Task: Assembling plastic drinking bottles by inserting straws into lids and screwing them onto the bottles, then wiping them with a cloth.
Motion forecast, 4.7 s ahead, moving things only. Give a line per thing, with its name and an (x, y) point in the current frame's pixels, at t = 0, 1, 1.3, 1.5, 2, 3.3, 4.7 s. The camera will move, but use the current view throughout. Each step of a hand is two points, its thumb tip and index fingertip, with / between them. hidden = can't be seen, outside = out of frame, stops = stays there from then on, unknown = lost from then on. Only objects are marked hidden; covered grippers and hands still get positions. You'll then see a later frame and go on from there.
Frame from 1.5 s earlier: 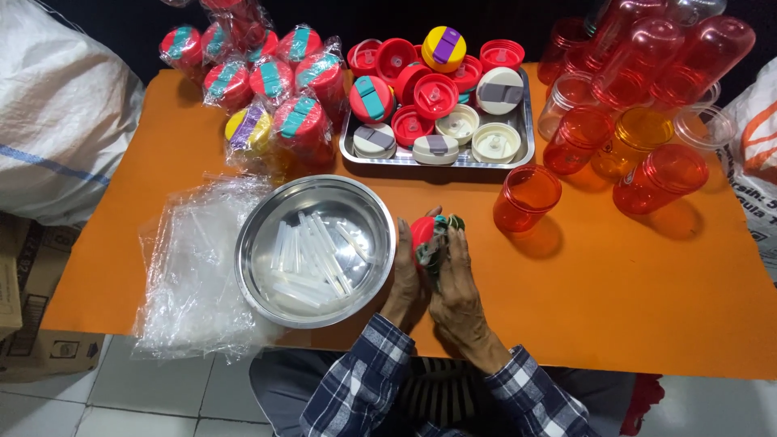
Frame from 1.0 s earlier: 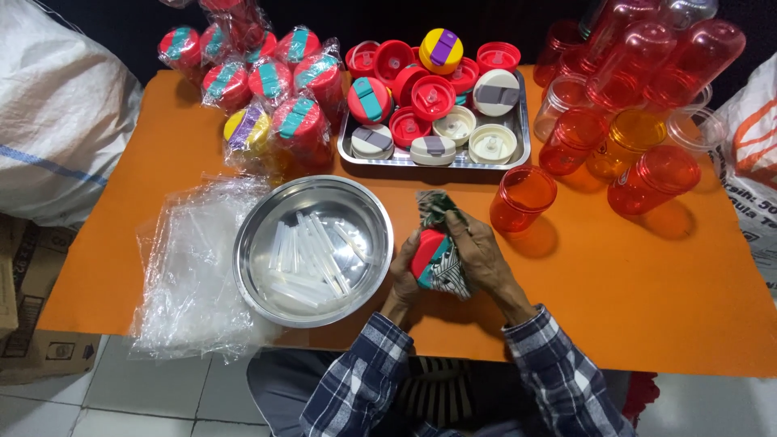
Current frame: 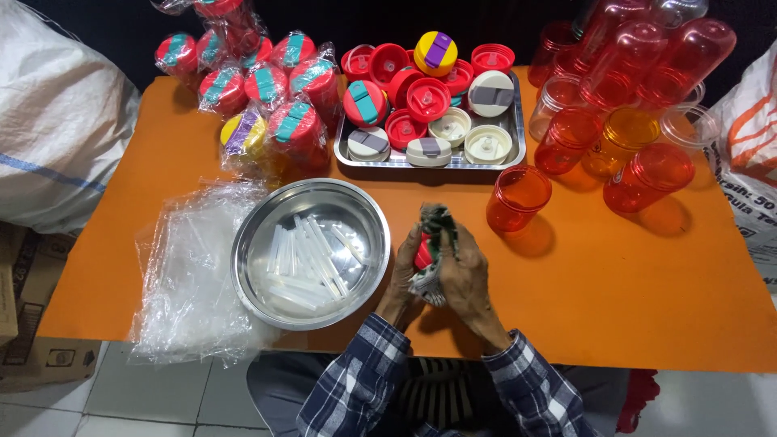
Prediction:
red lid with teal flip tab: (424, 251) (440, 246) (442, 248) (442, 248) (431, 255) (431, 255) (428, 238)
green and white patterned cloth: (433, 249) (577, 261) (578, 259) (580, 260) (583, 274) stops
translucent plastic straw: hidden hidden hidden hidden hidden (330, 226) (440, 224)
left hand: (420, 234)/(441, 225) (475, 260)/(439, 219) (478, 265)/(440, 225) (480, 265)/(440, 225) (459, 284)/(426, 240) (332, 231)/(318, 211) (435, 241)/(429, 231)
right hand: (438, 231)/(430, 225) (573, 260)/(655, 247) (550, 273)/(590, 242) (537, 268)/(565, 249) (482, 283)/(482, 267) (342, 241)/(342, 236) (431, 229)/(431, 219)

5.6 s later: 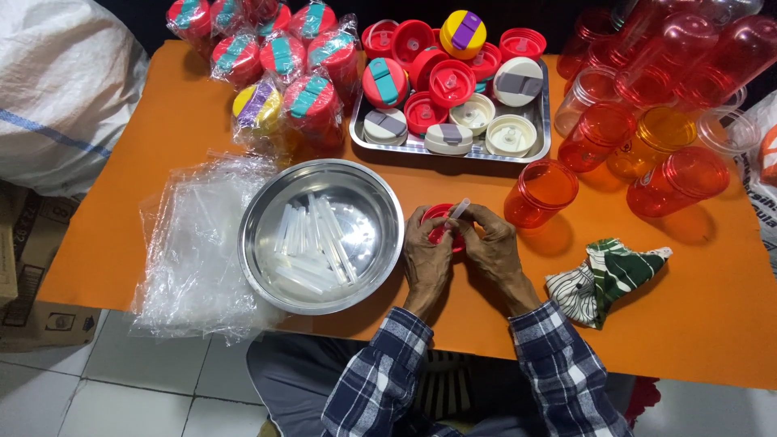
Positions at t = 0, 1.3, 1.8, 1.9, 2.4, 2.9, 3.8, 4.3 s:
translucent plastic straw: (456, 214) (453, 218) (455, 217) (454, 217) (455, 217) (455, 217) (453, 221) (473, 219)
left hand: (451, 232)/(451, 226) (451, 234)/(453, 231) (450, 235)/(453, 229) (450, 234)/(452, 228) (449, 233)/(452, 226) (450, 233)/(453, 226) (467, 249)/(434, 210) (473, 258)/(439, 214)
right hand: (450, 218)/(448, 210) (446, 225)/(446, 208) (450, 224)/(451, 216) (449, 225)/(450, 217) (450, 223)/(453, 218) (447, 221)/(453, 220) (460, 224)/(455, 216) (461, 229)/(460, 222)

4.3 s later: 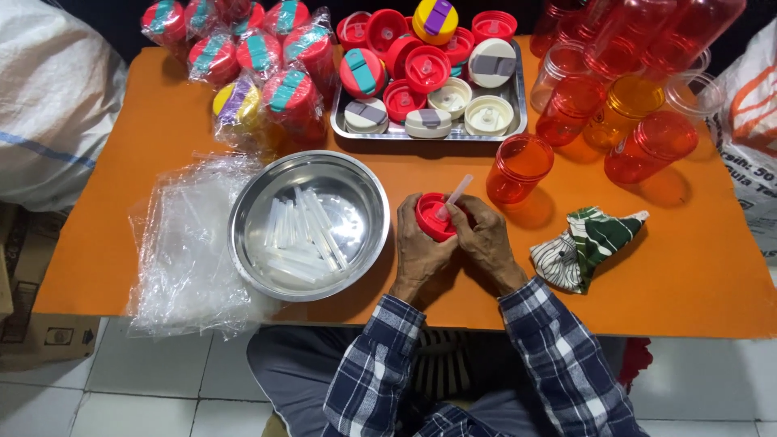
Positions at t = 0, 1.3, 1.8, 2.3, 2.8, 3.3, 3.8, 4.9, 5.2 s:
red lid with teal flip tab: (436, 216) (430, 254) (424, 252) (433, 258) (432, 252) (432, 245) (441, 250) (455, 242) (478, 237)
green and white patterned cloth: (585, 246) (468, 243) (475, 219) (461, 243) (476, 236) (488, 207) (476, 218) (594, 247) (594, 247)
translucent plastic straw: (455, 195) (457, 235) (443, 237) (459, 247) (458, 235) (453, 230) (471, 221) (440, 205) (454, 201)
left hand: (458, 234)/(422, 194) (445, 272)/(417, 232) (419, 254)/(413, 227) (389, 225)/(442, 228) (395, 224)/(441, 227) (427, 243)/(416, 221) (453, 258)/(417, 224) (436, 243)/(445, 228) (465, 237)/(474, 228)
right hand: (444, 205)/(442, 199) (477, 278)/(469, 243) (498, 249)/(476, 212) (464, 260)/(455, 253) (466, 260)/(471, 262) (512, 230)/(485, 206) (472, 235)/(474, 235) (470, 281)/(507, 235) (449, 254)/(502, 205)

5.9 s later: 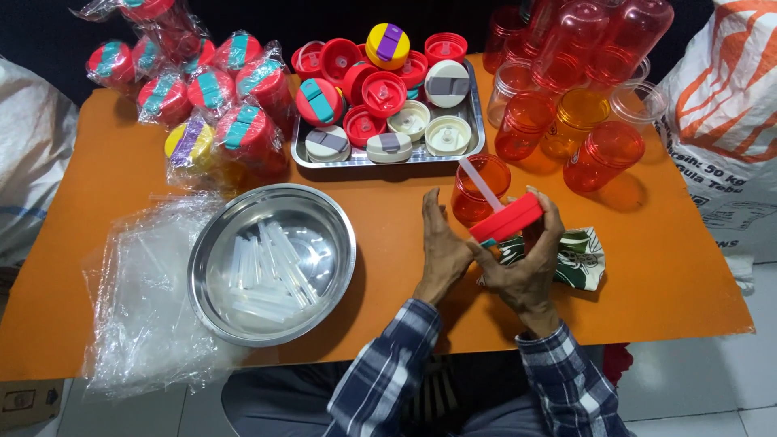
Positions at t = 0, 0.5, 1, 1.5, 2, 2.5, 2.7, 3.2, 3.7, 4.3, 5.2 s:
red lid with teal flip tab: (506, 220) (516, 203) (472, 191) (440, 176) (410, 190) (406, 195) (405, 195) (402, 196) (404, 196) (401, 198) (402, 204)
translucent plastic straw: (481, 185) (480, 177) (426, 188) (405, 195) hidden hidden hidden hidden hidden hidden hidden
transparent red bottle: (480, 191) (465, 189) (409, 211) (403, 212) (402, 222) (402, 225) (400, 226) stops
left hand: (482, 235)/(438, 189) (488, 206)/(448, 169) (437, 225)/(395, 189) (437, 227)/(394, 190) (439, 229)/(394, 188) (439, 228)/(394, 188) (439, 228)/(387, 186) (434, 223)/(385, 187) stops
right hand: (469, 242)/(542, 195) (483, 227)/(549, 173) (453, 225)/(489, 149) (426, 209)/(433, 132) (403, 223)/(399, 159) (399, 226)/(394, 168) (400, 224)/(396, 169) (388, 231)/(403, 171) (409, 236)/(397, 167) (411, 231)/(376, 175) (430, 227)/(375, 176)

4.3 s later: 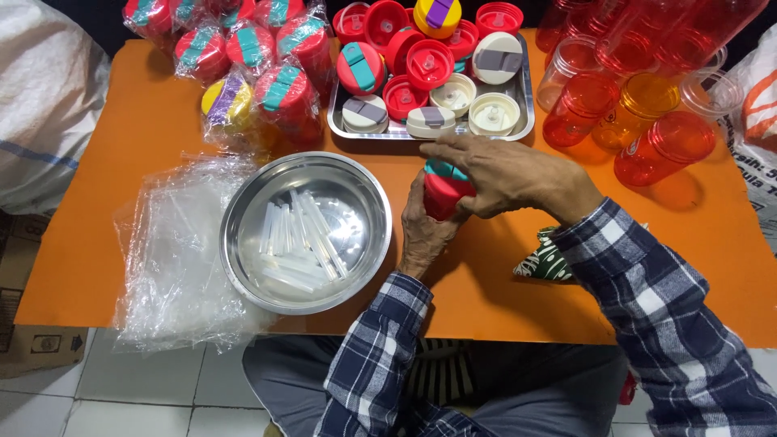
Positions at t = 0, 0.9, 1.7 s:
right hand: (457, 209)/(423, 148) (477, 207)/(423, 149) (419, 183)/(481, 164)

